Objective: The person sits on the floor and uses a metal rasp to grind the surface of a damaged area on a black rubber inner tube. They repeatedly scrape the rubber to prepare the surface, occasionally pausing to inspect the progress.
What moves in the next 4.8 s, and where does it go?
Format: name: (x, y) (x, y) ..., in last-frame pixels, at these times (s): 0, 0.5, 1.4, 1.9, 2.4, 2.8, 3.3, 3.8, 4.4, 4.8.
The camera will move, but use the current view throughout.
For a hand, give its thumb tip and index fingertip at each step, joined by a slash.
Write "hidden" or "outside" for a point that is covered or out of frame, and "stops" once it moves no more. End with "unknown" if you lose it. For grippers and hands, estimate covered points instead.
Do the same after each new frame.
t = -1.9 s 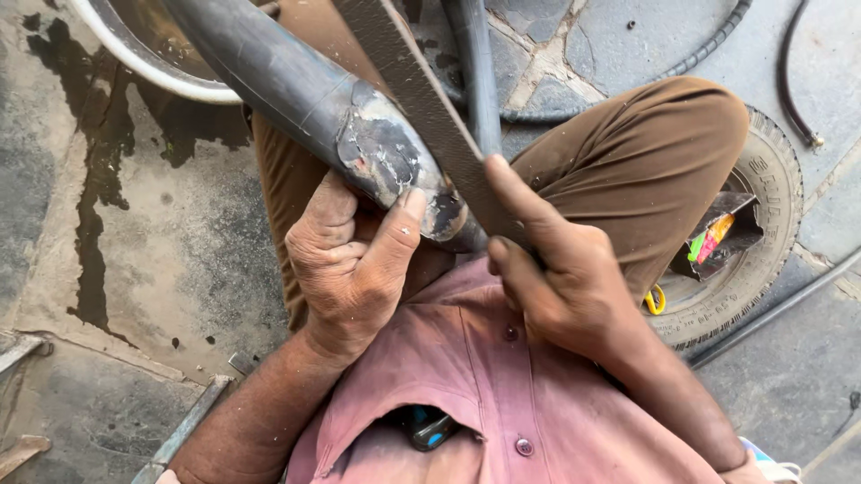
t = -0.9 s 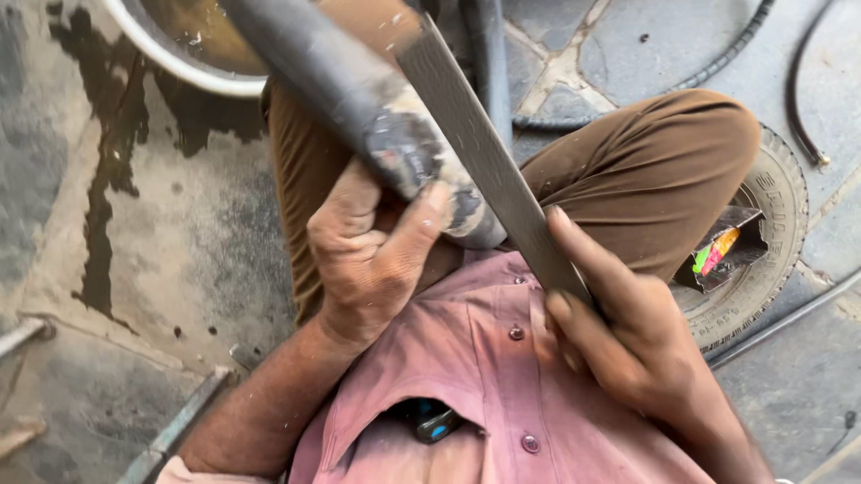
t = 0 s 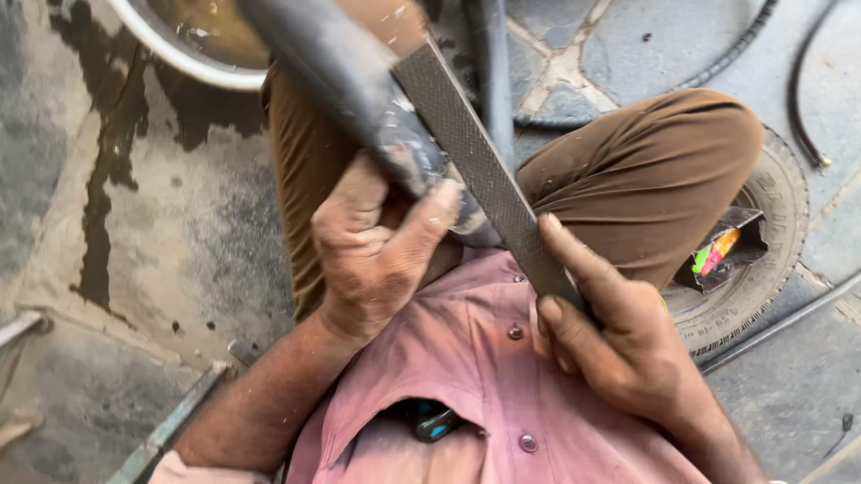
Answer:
flat metal rasp: (487, 181) (478, 173) (546, 159) (479, 189) (459, 143) (484, 183) (463, 147) (456, 124) (483, 133) (449, 104)
black rubber inner tube with worn patch: (377, 108) (384, 110) (396, 100) (377, 98) (381, 99) (392, 97) stops
left hand: (441, 191)/(436, 158) (444, 189)/(439, 164) (463, 213)/(431, 142) (442, 205)/(432, 145) (455, 200)/(450, 172) (455, 200)/(454, 172) (450, 204)/(446, 154) (449, 203)/(444, 162) (444, 205)/(434, 149) (450, 203)/(449, 178)
right hand: (538, 300)/(540, 208) (532, 296)/(533, 201) (560, 315)/(552, 215) (536, 292)/(534, 214) (522, 275)/(522, 199) (540, 298)/(539, 224) (524, 278)/(524, 202) (517, 258)/(519, 184) (540, 265)/(543, 188) (519, 252)/(523, 178)

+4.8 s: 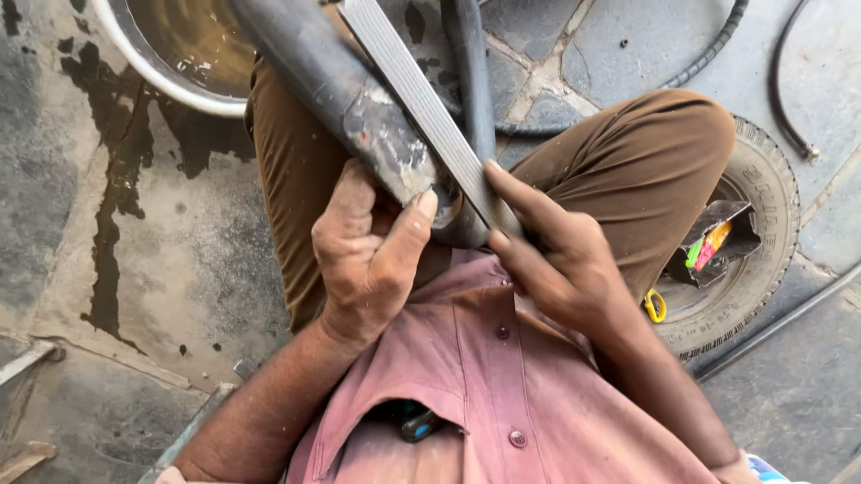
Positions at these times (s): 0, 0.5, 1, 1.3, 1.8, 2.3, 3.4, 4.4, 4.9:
flat metal rasp: (424, 110) (455, 137) (462, 152) (416, 97) (409, 109) (445, 4) (508, 68) (522, 51) (689, 3)
black rubber inner tube with worn patch: (361, 105) (361, 110) (356, 111) (355, 104) (358, 116) (401, 128) (422, 90) (485, 101) (558, 63)
left hand: (426, 199)/(422, 176) (421, 207)/(412, 162) (419, 209)/(401, 150) (424, 205)/(404, 153) (421, 215)/(383, 138) (440, 244)/(425, 165) (437, 209)/(428, 138) (481, 206)/(484, 150) (513, 196)/(503, 175)
right hand: (502, 245)/(500, 174) (523, 254)/(516, 183) (531, 272)/(523, 196) (492, 232)/(489, 160) (500, 237)/(491, 163) (489, 121)/(477, 82) (487, 115)/(477, 102) (534, 160)/(479, 144) (574, 169)/(537, 112)

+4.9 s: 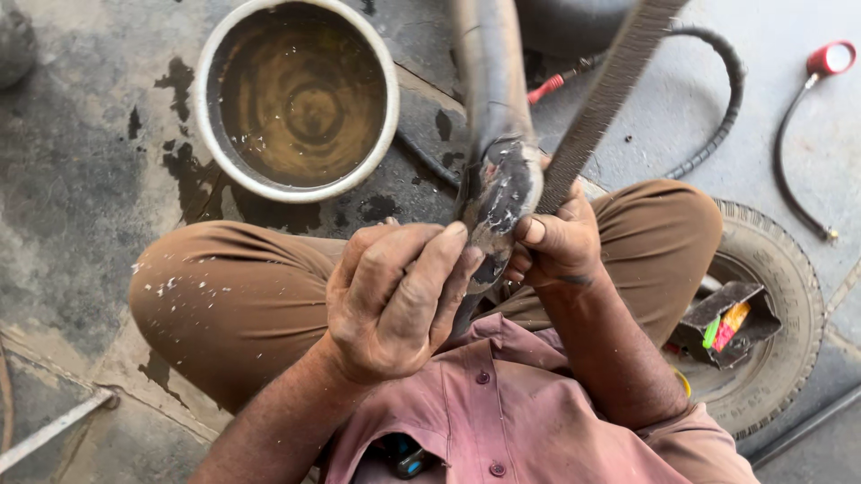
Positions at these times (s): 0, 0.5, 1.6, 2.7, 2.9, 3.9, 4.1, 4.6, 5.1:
flat metal rasp: (601, 105) (594, 102) (598, 111) (601, 120) (604, 122) (598, 138) (602, 146) (603, 141) (603, 135)
black rubber inner tube with worn patch: (503, 151) (485, 146) (460, 148) (461, 148) (461, 148) (452, 154) (453, 154) (456, 162) (462, 159)
left hand: (473, 247)/(455, 229) (468, 253)/(428, 204) (440, 225)/(412, 204) (442, 236)/(415, 221) (442, 228)/(415, 214) (433, 225)/(412, 214) (425, 220)/(407, 212) (426, 222)/(408, 220) (422, 227)/(407, 224)
right hand: (531, 227)/(504, 184) (499, 229)/(490, 184) (462, 221)/(468, 194) (465, 222)/(473, 199) (465, 218)/(473, 196) (443, 220)/(452, 209) (445, 223)/(454, 210) (453, 232)/(459, 210) (462, 234)/(470, 217)

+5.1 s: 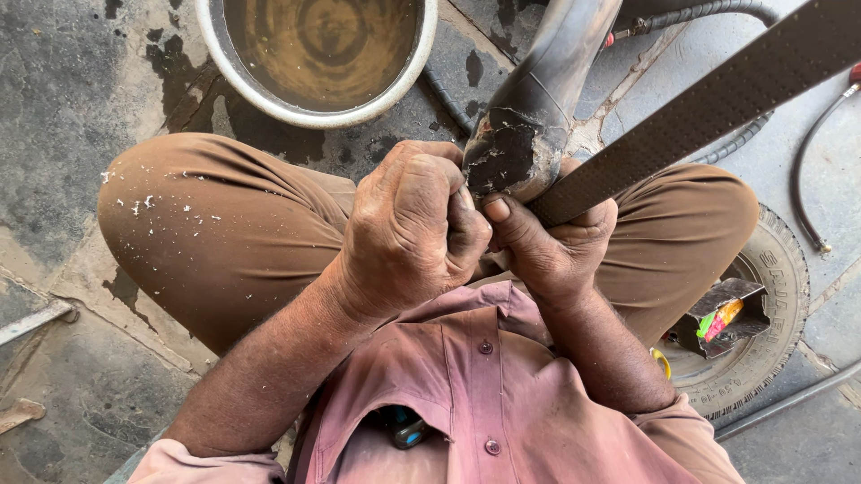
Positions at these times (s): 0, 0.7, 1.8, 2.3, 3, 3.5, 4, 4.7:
flat metal rasp: (686, 121) (699, 140) (683, 167) (677, 154) (662, 176) (658, 150) (662, 183) (663, 176)
black rubber inner tube with worn patch: (525, 118) (552, 112) (527, 119) (526, 125) (513, 127) (511, 130) (517, 131) (501, 133)
left hand: (468, 187)/(455, 181) (488, 205)/(469, 165) (468, 181)/(460, 176) (462, 181)/(454, 176) (461, 194)/(448, 185) (450, 189)/(438, 191) (462, 199)/(447, 175) (454, 193)/(439, 181)
right hand: (498, 203)/(510, 186) (518, 191)/(532, 176) (492, 205)/(512, 180) (498, 211)/(513, 193) (486, 207)/(506, 183) (490, 213)/(504, 193) (493, 205)/(516, 186) (475, 207)/(488, 181)

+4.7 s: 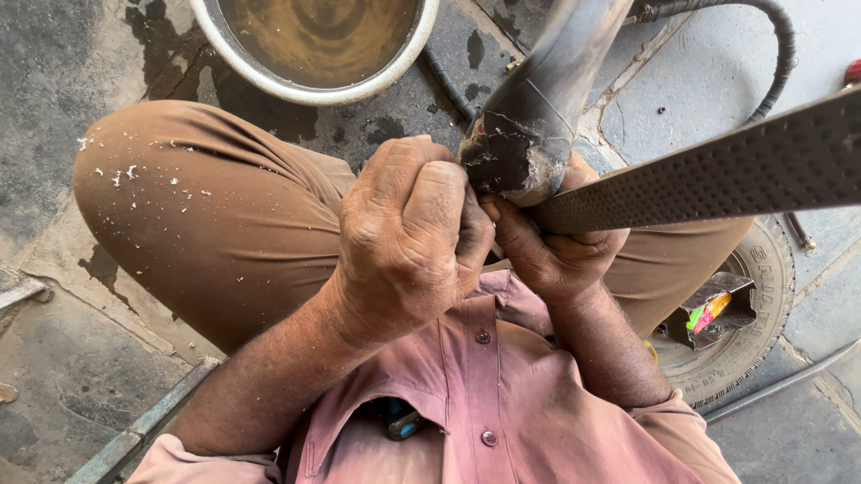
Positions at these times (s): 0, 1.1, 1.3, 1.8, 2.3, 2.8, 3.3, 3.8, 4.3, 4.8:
flat metal rasp: (700, 179) (697, 161) (696, 175) (708, 180) (672, 106) (702, 108) (575, 129) (571, 116) (594, 121) (701, 159)
black rubber inner tube with worn patch: (527, 124) (539, 120) (533, 122) (505, 142) (498, 141) (522, 144) (504, 139) (514, 138) (533, 131) (619, 187)
left hand: (474, 188)/(460, 175) (477, 192)/(469, 171) (474, 188)/(465, 175) (462, 193)/(445, 201) (455, 204)/(440, 203) (409, 203)/(404, 210) (477, 200)/(478, 193) (481, 175)/(507, 189) (509, 177)/(516, 179) (188, 64)/(135, 31)
right hand: (491, 201)/(508, 174) (508, 203)/(525, 184) (499, 200)/(519, 182) (484, 210)/(497, 189) (493, 227)/(493, 204) (520, 220)/(522, 184) (529, 195)/(511, 178) (541, 179)/(515, 174) (559, 178)/(540, 151) (650, 206)/(631, 192)

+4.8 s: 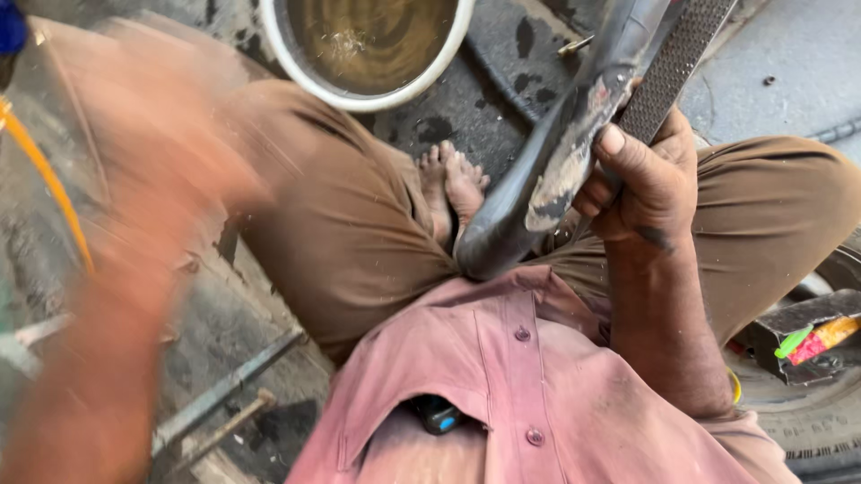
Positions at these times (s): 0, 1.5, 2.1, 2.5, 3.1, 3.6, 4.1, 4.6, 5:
flat metal rasp: (666, 78) (825, 35) (539, 38) (455, 34) (468, 42) (451, 66) (450, 74) (456, 123) (467, 117)
black rubber inner tube with worn patch: (581, 121) outside (381, 116) (402, 59) (384, 61) (375, 58) (359, 53) (346, 56) (356, 54)
left hand: (219, 63)/(184, 45) outside (384, 181)/(385, 156) (432, 145)/(369, 76) (419, 135)/(409, 97) (412, 137)/(400, 103) (400, 129)/(387, 86) (397, 132)/(380, 104) (398, 133)/(391, 113)
right hand: (612, 136)/(600, 127) (750, 100)/(693, 79) (531, 127)/(548, 86) (483, 145)/(485, 86) (465, 140)/(479, 61) (512, 204)/(511, 129) (511, 193)/(505, 117) (510, 227)/(497, 154) (515, 233)/(508, 156)

